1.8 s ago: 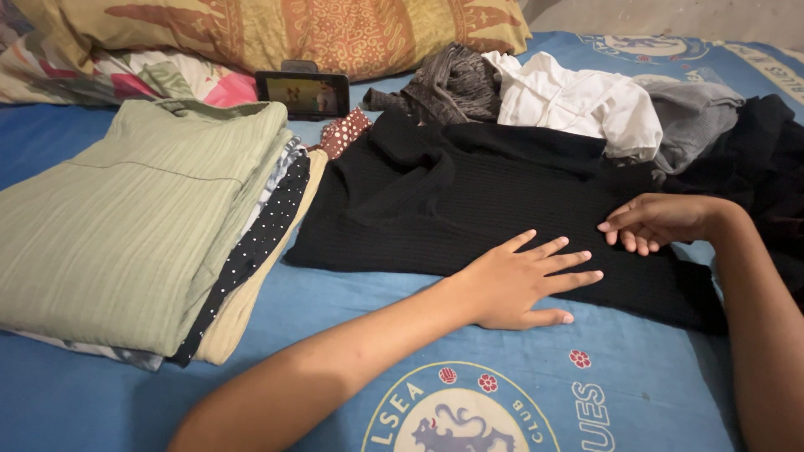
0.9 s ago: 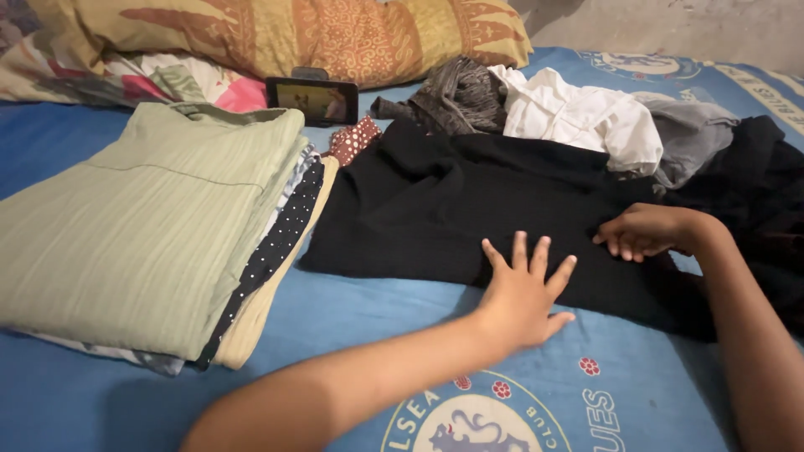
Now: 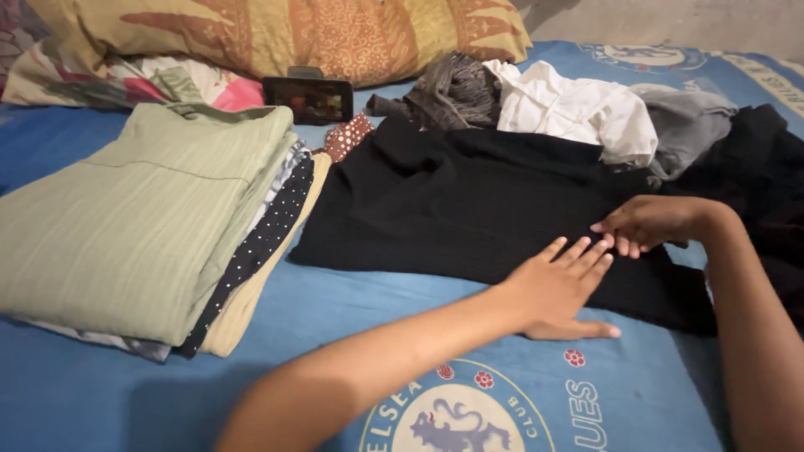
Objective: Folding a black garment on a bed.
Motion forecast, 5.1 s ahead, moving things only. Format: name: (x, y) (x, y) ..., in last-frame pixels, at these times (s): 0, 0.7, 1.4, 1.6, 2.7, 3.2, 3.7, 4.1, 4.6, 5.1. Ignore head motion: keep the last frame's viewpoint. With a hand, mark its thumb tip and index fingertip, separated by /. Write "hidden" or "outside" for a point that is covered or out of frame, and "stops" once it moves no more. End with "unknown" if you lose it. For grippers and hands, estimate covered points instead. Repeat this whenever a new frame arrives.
left hand: (615, 335)/(609, 256) (711, 448)/(716, 393) (741, 448)/(740, 431) outside/(725, 445) (366, 228)/(352, 216) (388, 197)/(388, 194) (403, 196)/(401, 194) (405, 188)/(402, 195) (457, 159)/(437, 160) (503, 250)/(495, 233)
right hand: (602, 227)/(607, 247) (596, 205)/(595, 219) (588, 212)/(587, 222) (575, 216)/(570, 216) (532, 211)/(538, 197) (395, 276)/(403, 262) (395, 283)/(363, 242) (415, 228)/(403, 198) (458, 165)/(448, 136) (492, 135)/(498, 117)

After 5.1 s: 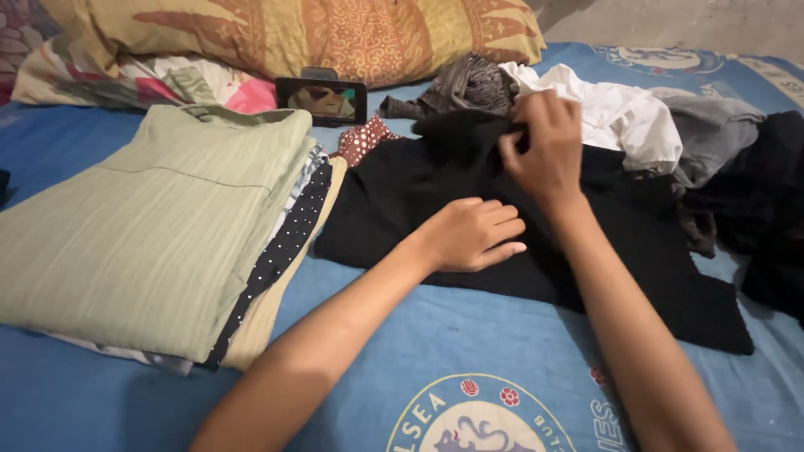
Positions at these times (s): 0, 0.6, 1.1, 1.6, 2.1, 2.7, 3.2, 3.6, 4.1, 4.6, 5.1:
left hand: (522, 251)/(513, 233) (479, 172)/(464, 171) (344, 245)/(337, 226) (320, 239)/(313, 229) (368, 246)/(366, 254) (371, 223)/(353, 206) (430, 225)/(436, 183) (434, 194)/(411, 203) (427, 197)/(406, 206) (406, 210)/(396, 213) (397, 241)/(378, 240)
right hand: (512, 134)/(519, 116) (478, 164)/(501, 128) (508, 188)/(501, 171) (535, 153)/(520, 128) (530, 134)/(535, 123) (574, 131)/(565, 120) (608, 83)/(647, 49) (659, 85)/(680, 53) (605, 121)/(637, 85) (488, 237)/(486, 243) (462, 237)/(466, 236)

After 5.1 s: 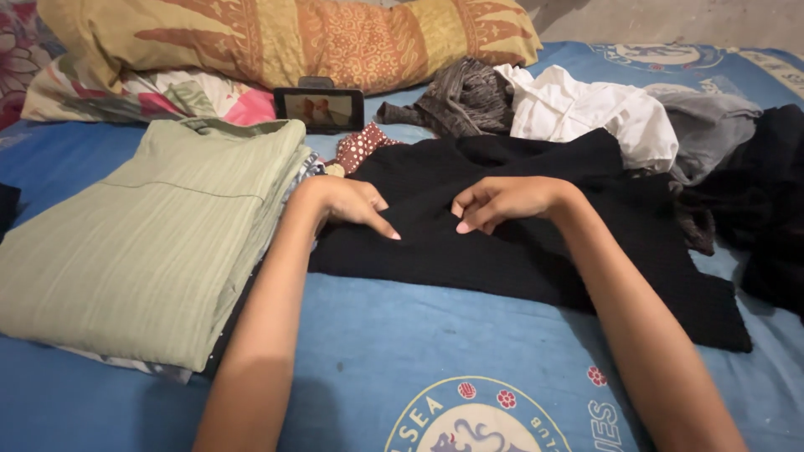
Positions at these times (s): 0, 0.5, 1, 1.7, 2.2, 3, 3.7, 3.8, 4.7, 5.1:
left hand: (395, 239)/(376, 238) (418, 191)/(392, 200) (413, 162)/(401, 168) (420, 172)/(406, 178) (436, 185)/(420, 139) (428, 185)/(414, 157) (435, 171)/(432, 159) (434, 169)/(425, 168) (466, 213)/(449, 157) (464, 216)/(450, 165)
right hand: (460, 233)/(464, 232) (473, 179)/(479, 199) (478, 148)/(491, 138) (485, 128)/(492, 125) (455, 179)/(439, 167) (480, 176)/(475, 155) (463, 175)/(451, 143) (464, 180)/(456, 164) (582, 100)/(562, 95) (620, 101)/(599, 104)

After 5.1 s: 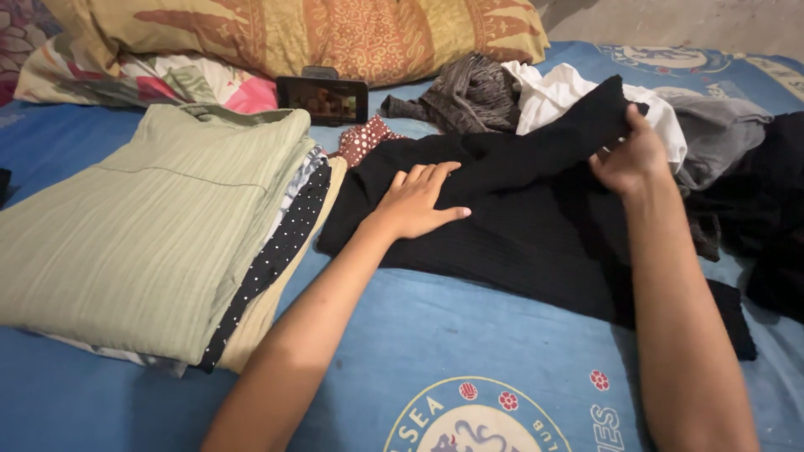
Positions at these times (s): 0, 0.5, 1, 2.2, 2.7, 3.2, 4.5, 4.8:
left hand: (467, 215)/(454, 163) (443, 200)/(443, 158) (412, 213)/(426, 183) (389, 215)/(407, 199) (379, 231)/(385, 230) (377, 222)/(385, 198) (364, 234)/(365, 211) (378, 237)/(406, 187)
right hand: (627, 103)/(605, 105) (643, 94)/(629, 89) (673, 220)/(648, 212) (697, 220)/(672, 190) (688, 296)/(672, 267) (691, 293)/(671, 267) (664, 277)/(651, 254) (652, 274)/(637, 248)

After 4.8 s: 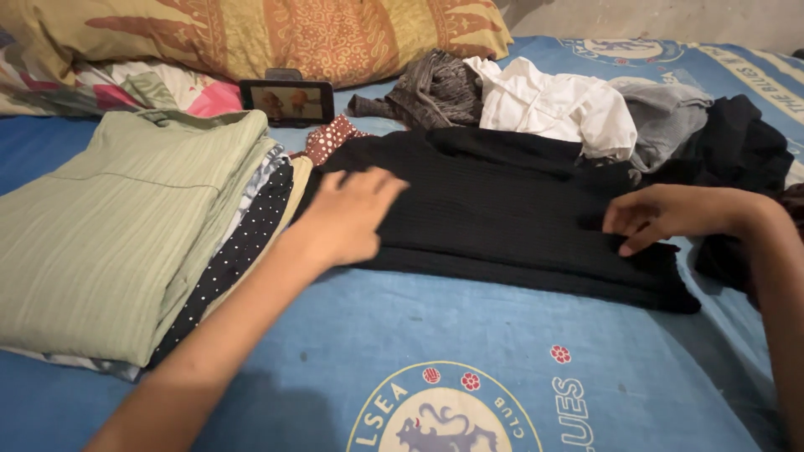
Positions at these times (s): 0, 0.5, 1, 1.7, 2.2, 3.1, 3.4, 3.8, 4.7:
left hand: (356, 235)/(382, 185) (386, 260)/(411, 185) (379, 264)/(426, 203) (435, 244)/(453, 205) (433, 246)/(450, 209) (426, 214)/(423, 189) (423, 203)/(394, 165) (437, 187)/(414, 155) (363, 159)/(369, 136)
right hand: (622, 257)/(607, 234) (664, 199)/(650, 188) (647, 258)/(643, 245) (502, 226)/(489, 198) (549, 192)/(541, 197) (520, 203)/(522, 172) (520, 209)/(524, 176) (487, 209)/(506, 168) (615, 178)/(609, 159)

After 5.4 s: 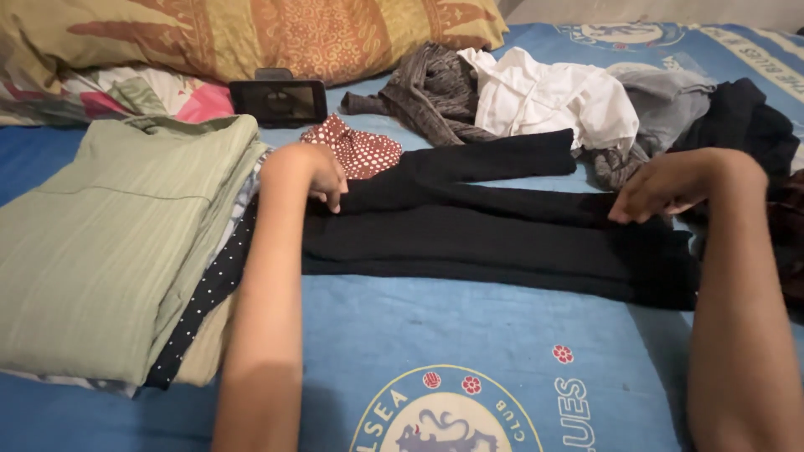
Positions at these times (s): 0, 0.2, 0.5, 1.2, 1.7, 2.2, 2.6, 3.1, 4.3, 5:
left hand: (335, 211)/(340, 197) (346, 213)/(333, 203) (395, 198)/(374, 176) (378, 222)/(369, 199) (377, 176)/(369, 191) (405, 199)/(415, 192) (392, 185)/(403, 190) (401, 197)/(414, 182) (360, 210)/(366, 192) (371, 145)/(356, 151)
right hand: (632, 216)/(619, 215) (614, 207)/(613, 210) (502, 207)/(498, 205) (517, 185)/(513, 154) (549, 163)/(533, 154) (496, 217)/(488, 209) (492, 208)/(485, 194) (492, 208)/(464, 183) (492, 213)/(465, 195) (486, 170)/(503, 172)

